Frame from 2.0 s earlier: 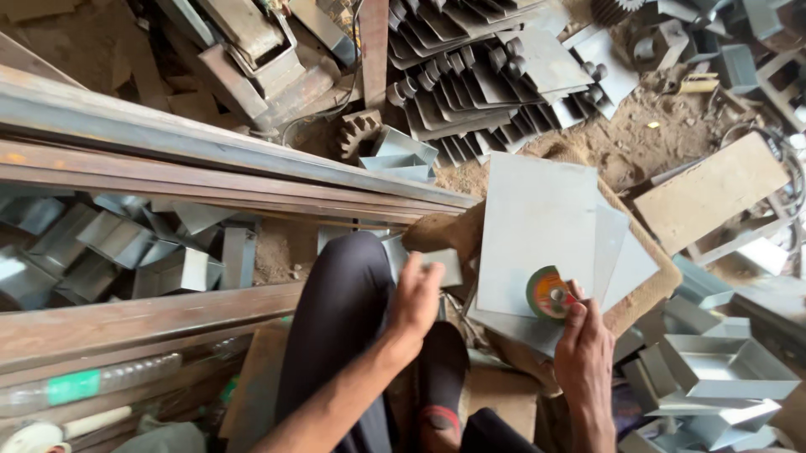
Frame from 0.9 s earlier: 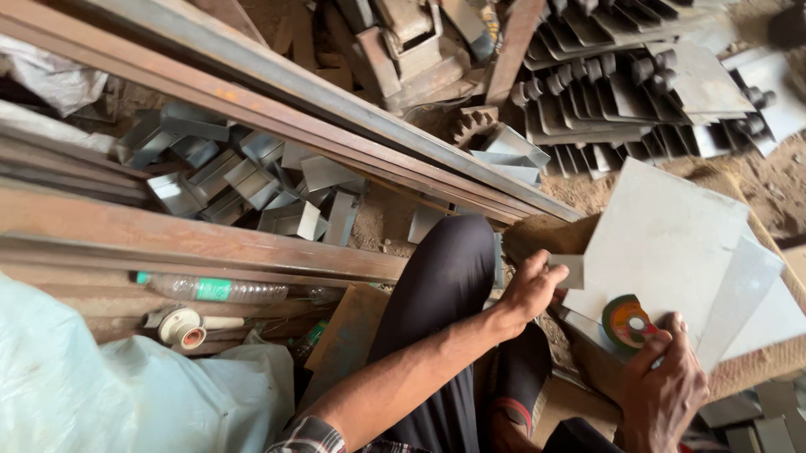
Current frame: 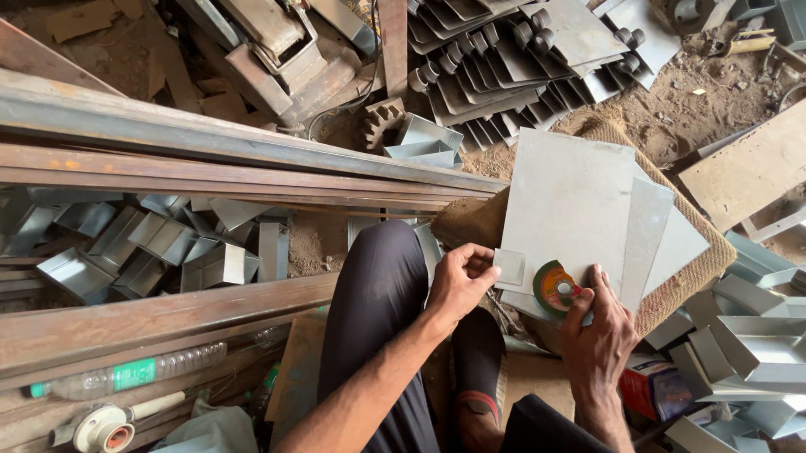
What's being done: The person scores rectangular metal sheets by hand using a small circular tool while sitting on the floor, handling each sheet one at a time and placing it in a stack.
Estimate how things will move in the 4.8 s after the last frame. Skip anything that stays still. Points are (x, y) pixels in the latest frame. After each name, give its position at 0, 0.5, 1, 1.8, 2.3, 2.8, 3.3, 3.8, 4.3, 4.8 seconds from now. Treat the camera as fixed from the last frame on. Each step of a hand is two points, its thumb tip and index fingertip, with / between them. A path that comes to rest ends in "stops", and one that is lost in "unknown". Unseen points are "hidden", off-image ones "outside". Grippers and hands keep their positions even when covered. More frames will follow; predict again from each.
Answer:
broken green and orange cutting disc: (557, 288) (556, 277) (551, 274) (566, 272) (566, 271) (568, 269) (568, 268) (569, 268) (567, 270) (562, 269)
large rectangular metal sheet: (568, 215) (566, 208) (561, 207) (562, 205) (564, 202) (566, 200) (565, 199) (567, 199) (566, 201) (558, 202)
left hand: (498, 270)/(495, 261) (502, 266)/(497, 255) (497, 254)/(489, 248) (499, 258)/(494, 247) (500, 258)/(494, 246) (501, 257)/(496, 244) (488, 236)/(495, 239) (498, 251)/(494, 240) (500, 260)/(496, 241) (495, 250)/(492, 250)
right hand: (589, 292)/(599, 269) (587, 273)/(597, 254) (582, 271)/(590, 253) (599, 274)/(591, 256) (597, 270)/(592, 251) (598, 270)/(594, 250) (598, 269)/(594, 250) (600, 270)/(597, 249) (597, 271)/(595, 250) (590, 279)/(589, 253)

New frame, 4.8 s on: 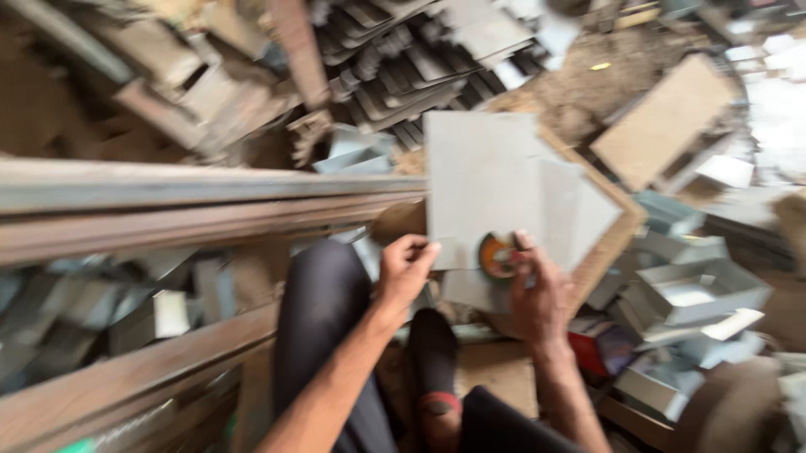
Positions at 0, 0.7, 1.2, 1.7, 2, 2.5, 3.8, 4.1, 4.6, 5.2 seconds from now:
broken green and orange cutting disc: (499, 254) (504, 243) (477, 254) (470, 261) (477, 271) stops
small square metal template: (443, 253) (452, 262) (453, 265) (455, 269) (457, 269) (454, 270) (435, 269) (433, 272) (426, 271) (425, 271)
large rectangular metal sheet: (482, 191) (485, 193) (471, 201) (471, 215) (473, 213) (467, 217) (462, 221) stops
left hand: (437, 246)/(435, 247) (455, 262)/(441, 263) (457, 266)/(445, 258) (461, 273)/(431, 257) (462, 274)/(426, 255) (461, 274)/(444, 270) (416, 248)/(412, 276) (408, 249)/(423, 257) (407, 259)/(420, 263) (398, 255)/(416, 258)
right hand: (526, 259)/(522, 234) (515, 251)/(520, 235) (486, 260)/(493, 276) (472, 268)/(487, 264) (471, 279)/(491, 272) (474, 271)/(491, 272) (424, 301)/(421, 260) (427, 299)/(418, 260) (445, 301)/(434, 284) (439, 297)/(430, 274)

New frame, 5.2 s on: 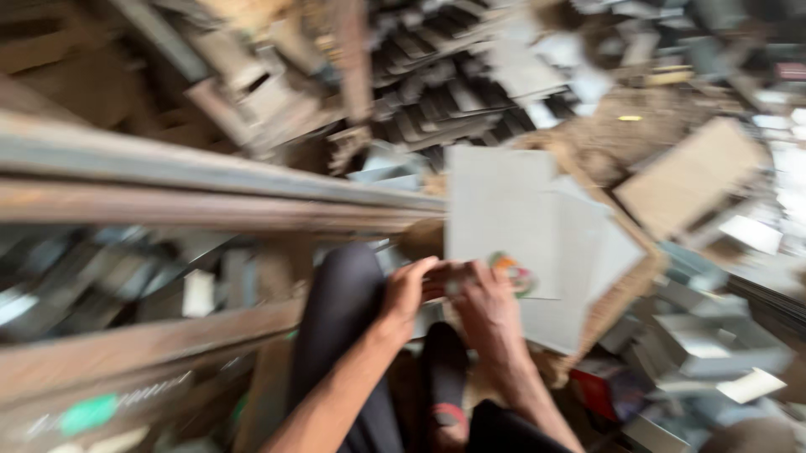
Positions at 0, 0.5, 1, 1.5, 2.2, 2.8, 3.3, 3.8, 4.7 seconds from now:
left hand: (430, 261)/(447, 266) (434, 264)/(461, 264) (432, 265)/(460, 265) (444, 266)/(461, 269) (448, 264)/(463, 270) stops
right hand: (465, 306)/(460, 283) (449, 300)/(460, 264) (453, 300)/(462, 264) (457, 303)/(463, 270) (456, 300)/(465, 267) (457, 302)/(464, 270) (457, 301)/(462, 268) (457, 302)/(465, 269) (458, 302)/(462, 263)

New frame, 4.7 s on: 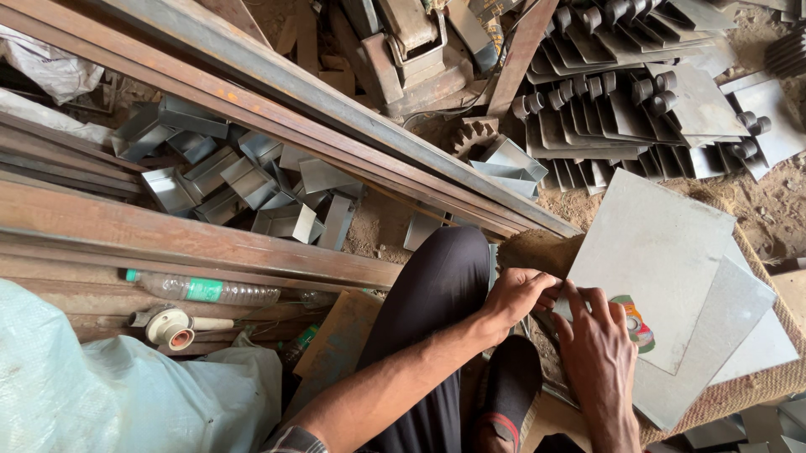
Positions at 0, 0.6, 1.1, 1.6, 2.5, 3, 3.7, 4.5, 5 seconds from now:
broken green and orange cutting disc: (632, 325) (632, 325) (632, 325) (632, 325) (634, 316) (616, 320) (619, 308) (612, 314) (613, 336)
small square metal template: (564, 302) (564, 302) (563, 302) (563, 301) (576, 300) (576, 304) (576, 302) (575, 306) (583, 308)
large rectangular metal sheet: (645, 269) (645, 269) (645, 269) (645, 269) (658, 259) (657, 255) (661, 255) (651, 263) (656, 266)
left hand: (554, 277)/(563, 291) (554, 280)/(564, 288) (556, 286)/(559, 287) (567, 313)/(562, 298) (575, 304)/(564, 299) (577, 306)/(566, 302) (578, 307)/(564, 302) (575, 310)/(561, 304) (581, 314)/(565, 303)
right hand: (552, 318)/(570, 280) (552, 317)/(568, 283) (553, 318)/(568, 283) (557, 322)/(565, 283) (617, 330)/(658, 321) (605, 322)/(631, 303) (609, 308)/(633, 300) (599, 316)/(620, 306) (599, 335)/(625, 325)

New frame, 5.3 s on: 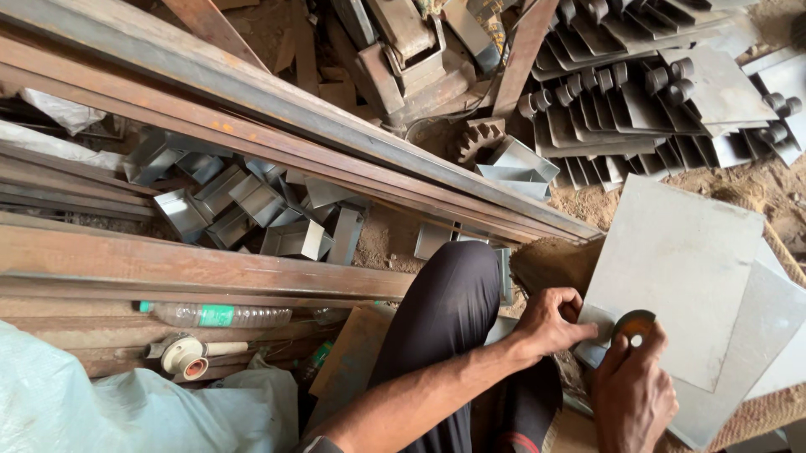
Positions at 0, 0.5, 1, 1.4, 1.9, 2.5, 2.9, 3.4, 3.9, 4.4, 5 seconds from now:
broken green and orange cutting disc: (635, 335) (631, 336) (624, 342) (628, 346) (634, 329) (628, 350) (626, 336) (634, 321) (636, 311) (630, 324) (641, 300)
large rectangular metal sheet: (671, 281) (669, 273) (666, 273) (673, 275) (672, 273) (673, 265) (671, 262) (676, 266) (675, 261) (677, 268) (675, 261)
left hand: (597, 333)/(579, 324) (595, 322)/(583, 310) (591, 324)/(576, 320) (592, 326)/(573, 319) (589, 327)/(577, 320) (591, 316)/(578, 311) stops
right hand: (621, 341)/(647, 333) (615, 341)/(646, 333) (615, 340)/(641, 332) (616, 343)/(644, 334) (618, 326)/(642, 321) (617, 342)/(645, 332) (615, 335)/(645, 324) (625, 323)/(646, 312) (626, 320)/(652, 311) (621, 329)/(643, 315) (642, 310)/(663, 297)

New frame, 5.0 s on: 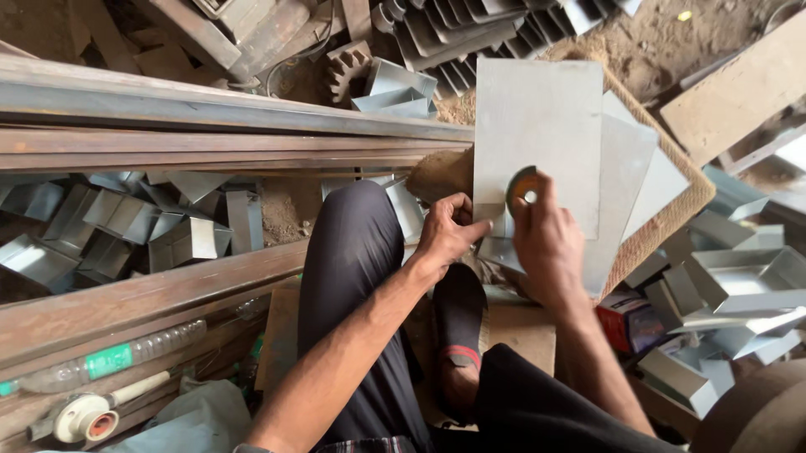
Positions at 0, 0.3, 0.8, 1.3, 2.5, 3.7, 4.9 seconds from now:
broken green and orange cutting disc: (525, 194) (574, 216) (549, 289) (559, 287) (513, 230) (527, 221) (514, 232)
small square metal template: (489, 219) (482, 227) (483, 231) (486, 229) (474, 224) (470, 230) (476, 233)
large rectangular metal sheet: (538, 148) (529, 160) (562, 200) (571, 215) (562, 202) (552, 216) (558, 215)
left hand: (490, 225)/(477, 224) (482, 230)/(470, 230) (481, 231)/(474, 216) (481, 230)/(480, 209) (488, 232)/(473, 202) (481, 229)/(471, 217) (484, 237)/(476, 227)
right hand: (526, 203)/(541, 185) (578, 223)/(581, 229) (562, 289)/(564, 297) (555, 298)/(563, 292) (503, 231)/(511, 237) (514, 224)/(516, 220) (504, 229)/(501, 218)

